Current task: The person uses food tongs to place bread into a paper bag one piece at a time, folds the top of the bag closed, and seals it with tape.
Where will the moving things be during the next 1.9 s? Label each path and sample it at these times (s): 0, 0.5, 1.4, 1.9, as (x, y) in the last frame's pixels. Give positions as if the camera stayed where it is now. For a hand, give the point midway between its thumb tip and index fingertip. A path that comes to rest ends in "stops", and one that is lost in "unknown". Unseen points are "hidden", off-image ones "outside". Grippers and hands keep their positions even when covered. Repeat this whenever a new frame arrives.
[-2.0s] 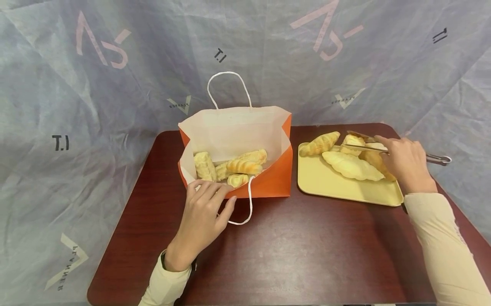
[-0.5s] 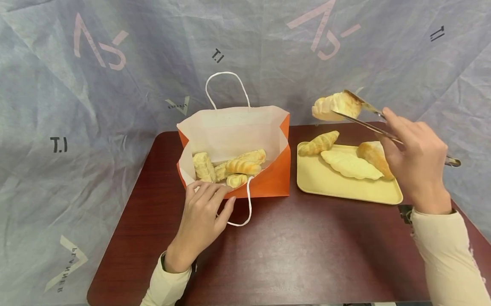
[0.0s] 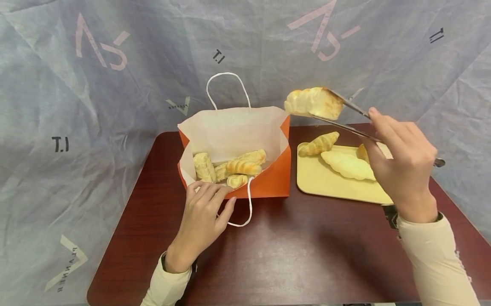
metal food tongs: (372, 129) (329, 138) (301, 137) (304, 131)
short blocky bread piece: (313, 103) (273, 121) (252, 123) (258, 150)
right hand: (369, 122) (325, 133) (294, 129) (302, 126)

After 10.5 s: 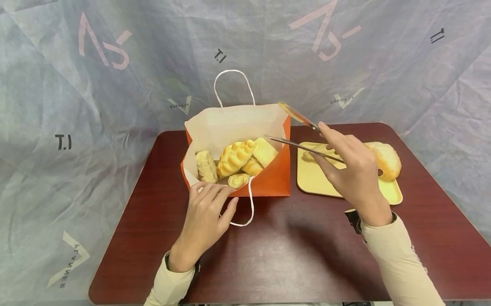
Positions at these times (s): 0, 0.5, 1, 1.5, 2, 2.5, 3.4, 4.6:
metal food tongs: (322, 144) (337, 147) (352, 150) (360, 157) (361, 168) (360, 165) (357, 166) (378, 149)
striped croissant: (317, 152) (317, 152) (317, 152) (317, 152) (317, 152) (317, 152) (327, 155) (334, 117)
right hand: (317, 143) (333, 145) (348, 147) (357, 152) (358, 163) (361, 161) (357, 163) (376, 140)

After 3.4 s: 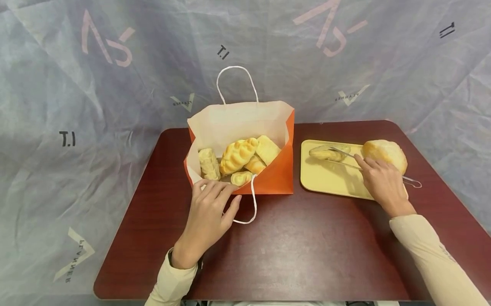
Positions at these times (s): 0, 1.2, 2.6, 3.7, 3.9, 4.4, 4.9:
metal food tongs: (362, 164) (384, 147) (314, 132) (288, 138) (289, 138) (300, 138) (340, 132)
striped croissant: (331, 152) (336, 113) (254, 118) (228, 135) (218, 158) stops
right hand: (362, 162) (382, 138) (310, 126) (282, 133) (282, 134) (296, 130) (339, 126)

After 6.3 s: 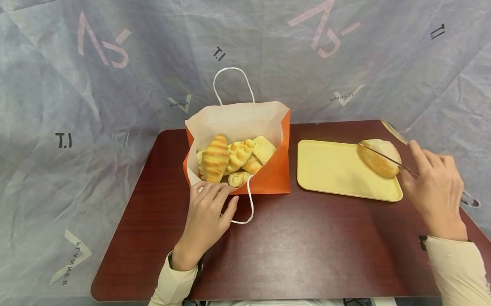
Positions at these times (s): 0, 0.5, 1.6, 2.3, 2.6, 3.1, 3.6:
metal food tongs: (411, 162) (417, 175) (407, 185) (407, 180) (406, 180) (401, 169) hidden
large oval bread roll: (380, 158) (380, 158) (380, 158) (373, 157) (370, 154) (354, 138) hidden
right hand: (412, 154) (415, 167) (405, 175) (406, 175) (408, 173) (401, 161) unknown

